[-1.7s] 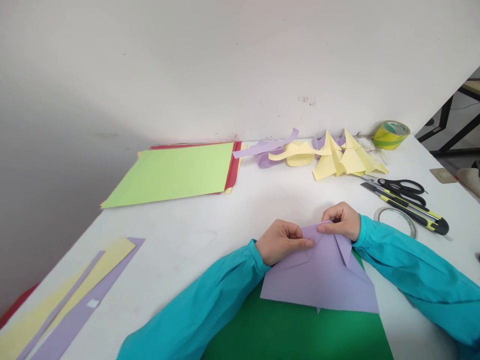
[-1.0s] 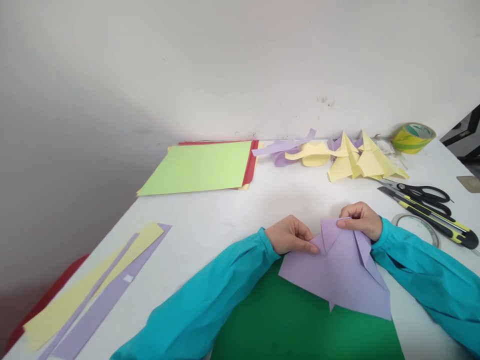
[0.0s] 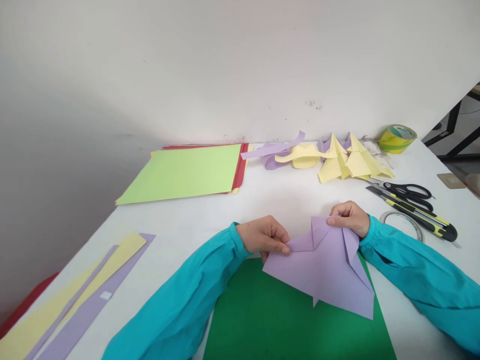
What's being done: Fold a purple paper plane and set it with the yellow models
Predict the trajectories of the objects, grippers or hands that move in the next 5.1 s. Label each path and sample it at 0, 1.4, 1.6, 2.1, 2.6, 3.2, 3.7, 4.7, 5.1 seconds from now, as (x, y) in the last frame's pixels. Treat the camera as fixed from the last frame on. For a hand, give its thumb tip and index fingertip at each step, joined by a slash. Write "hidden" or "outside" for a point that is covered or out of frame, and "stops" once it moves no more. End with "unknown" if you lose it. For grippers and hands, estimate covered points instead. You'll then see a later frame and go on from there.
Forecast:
folded purple paper plane: (323, 264) (322, 270) (320, 271) (318, 255) (315, 250) (314, 241) (312, 236) (313, 217) (312, 209)
left hand: (292, 256)/(292, 257) (319, 242)/(307, 252) (320, 243)/(308, 249) (312, 229)/(303, 235) (307, 223)/(302, 230) (307, 227)/(301, 228) (307, 231)/(296, 229) (298, 215)/(292, 209) (296, 209)/(293, 202)
right hand: (327, 221)/(334, 225) (320, 240)/(329, 237) (320, 241)/(326, 238) (323, 225)/(330, 230) (322, 227)/(325, 231) (323, 229)/(326, 230) (325, 230)/(334, 229) (330, 199)/(324, 213) unknown

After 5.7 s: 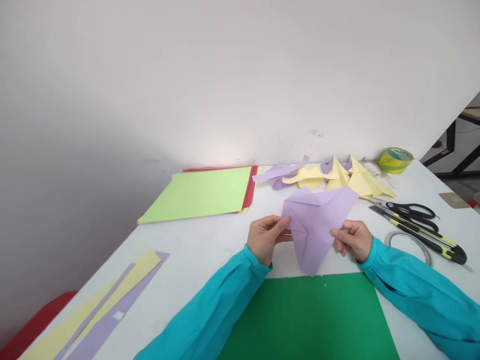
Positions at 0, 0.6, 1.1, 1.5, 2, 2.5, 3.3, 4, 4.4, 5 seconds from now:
folded purple paper plane: (317, 222) (312, 236) (316, 237) (304, 256) (306, 254) (313, 279) (312, 273) (312, 271) (310, 271) (307, 266)
left hand: (292, 217)/(292, 223) (288, 216)/(287, 220) (291, 225)/(288, 221) (283, 213)/(290, 214) (295, 227)/(294, 219) (298, 244)/(304, 238) (299, 285)/(305, 278) (297, 267)/(299, 257) (293, 261)/(297, 257) (290, 256)/(288, 250)
right hand: (330, 234)/(338, 242) (327, 244)/(337, 251) (330, 241)/(337, 249) (335, 273)/(320, 268) (337, 255)/(329, 244) (334, 259)/(320, 253) (324, 291)/(318, 265) (325, 265)/(318, 262) (323, 256)/(321, 252) (317, 241)/(320, 244)

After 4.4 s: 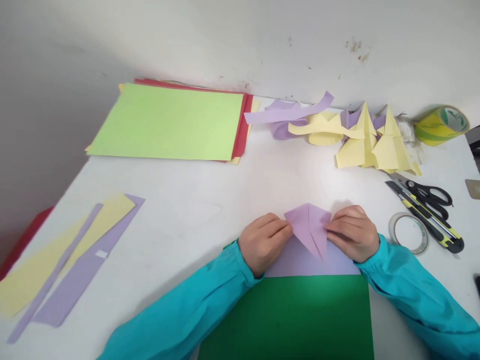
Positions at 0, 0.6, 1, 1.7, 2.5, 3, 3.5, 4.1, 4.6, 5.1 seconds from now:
folded purple paper plane: (311, 246) (307, 238) (310, 237) (311, 236) stops
left hand: (292, 233)/(297, 230) (290, 227)/(288, 220) (303, 256)/(310, 239) (306, 256)/(312, 236) (317, 261)/(320, 235) (319, 262)/(322, 233) (319, 264)/(323, 232) (320, 264)/(323, 233) stops
right hand: (325, 232)/(324, 229) (321, 214)/(323, 216) (320, 214)/(323, 215) (320, 211)/(322, 204) (328, 219)/(328, 215) (329, 221)/(332, 218) (323, 220)/(331, 220) (323, 220)/(333, 219) (323, 221)/(333, 217) (324, 221)/(316, 205)

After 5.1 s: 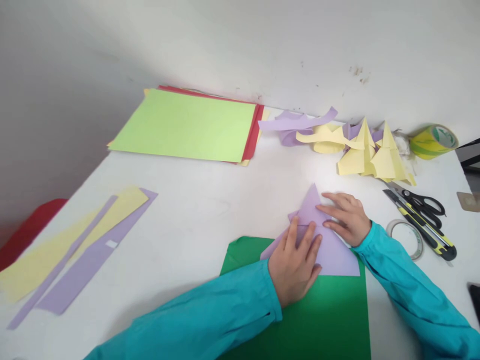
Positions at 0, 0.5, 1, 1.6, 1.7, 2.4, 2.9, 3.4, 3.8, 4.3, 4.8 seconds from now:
left hand: (321, 267)/(321, 237) (318, 269)/(320, 234) (318, 264)/(312, 221) (303, 254)/(310, 223) (296, 246)/(305, 223) (306, 249)/(311, 227) (299, 244)/(310, 227) (300, 242)/(306, 228) (299, 240)/(309, 225) (292, 238)/(304, 229) (286, 236)/(302, 229)
right hand: (325, 223)/(318, 208) (320, 218)/(315, 204) (318, 216)/(312, 205) (318, 217)/(312, 206) (318, 218)/(312, 206) (321, 229)/(311, 225) (319, 230)/(310, 227) (318, 229)/(310, 227) (316, 228)/(313, 228) (317, 225)/(316, 225) (324, 226)/(323, 226)

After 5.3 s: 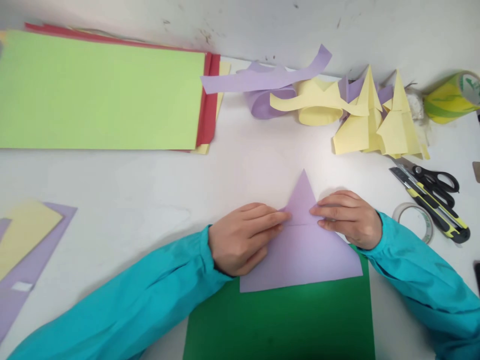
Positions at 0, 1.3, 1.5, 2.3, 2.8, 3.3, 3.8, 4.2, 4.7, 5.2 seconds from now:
left hand: (269, 241)/(290, 233) (266, 236)/(278, 234) (266, 237)/(278, 235) (268, 236)/(277, 237) (272, 236)/(277, 235) (268, 238)/(278, 236) (273, 240)/(282, 238) (264, 241)/(275, 241) (273, 241)/(290, 230) (266, 247)/(284, 239)
right hand: (324, 226)/(320, 228) (294, 207)/(305, 166) (295, 206)/(306, 166) (295, 204)/(310, 203) (295, 203)/(310, 202) (295, 202)/(310, 202) (295, 203)/(309, 202) (295, 203)/(308, 201) (294, 204)/(307, 201) (295, 203)/(306, 197)

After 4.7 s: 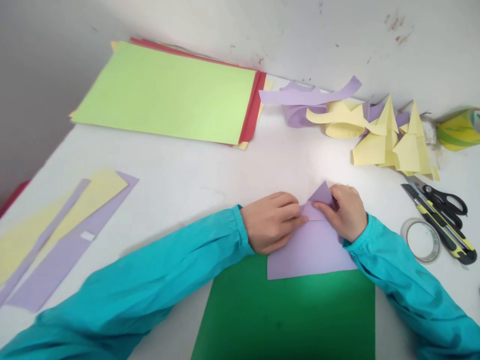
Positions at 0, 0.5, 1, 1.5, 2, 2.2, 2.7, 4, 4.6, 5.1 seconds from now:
left hand: (294, 231)/(308, 224) (288, 235)/(304, 230) (303, 242)/(314, 221) (303, 242)/(316, 218) (304, 245)/(318, 219) (307, 249)/(323, 222) (306, 242)/(321, 221) (301, 231)/(308, 229) (315, 263)/(324, 225) (315, 262)/(324, 222)
right hand: (313, 203)/(324, 202) (313, 202)/(323, 198) (317, 200)/(333, 180) (334, 213)/(338, 209) (325, 215)/(335, 215) (323, 214)/(333, 214) (320, 217)/(333, 214) (327, 210)/(329, 195) (329, 204)/(338, 213) (327, 195)/(339, 204)

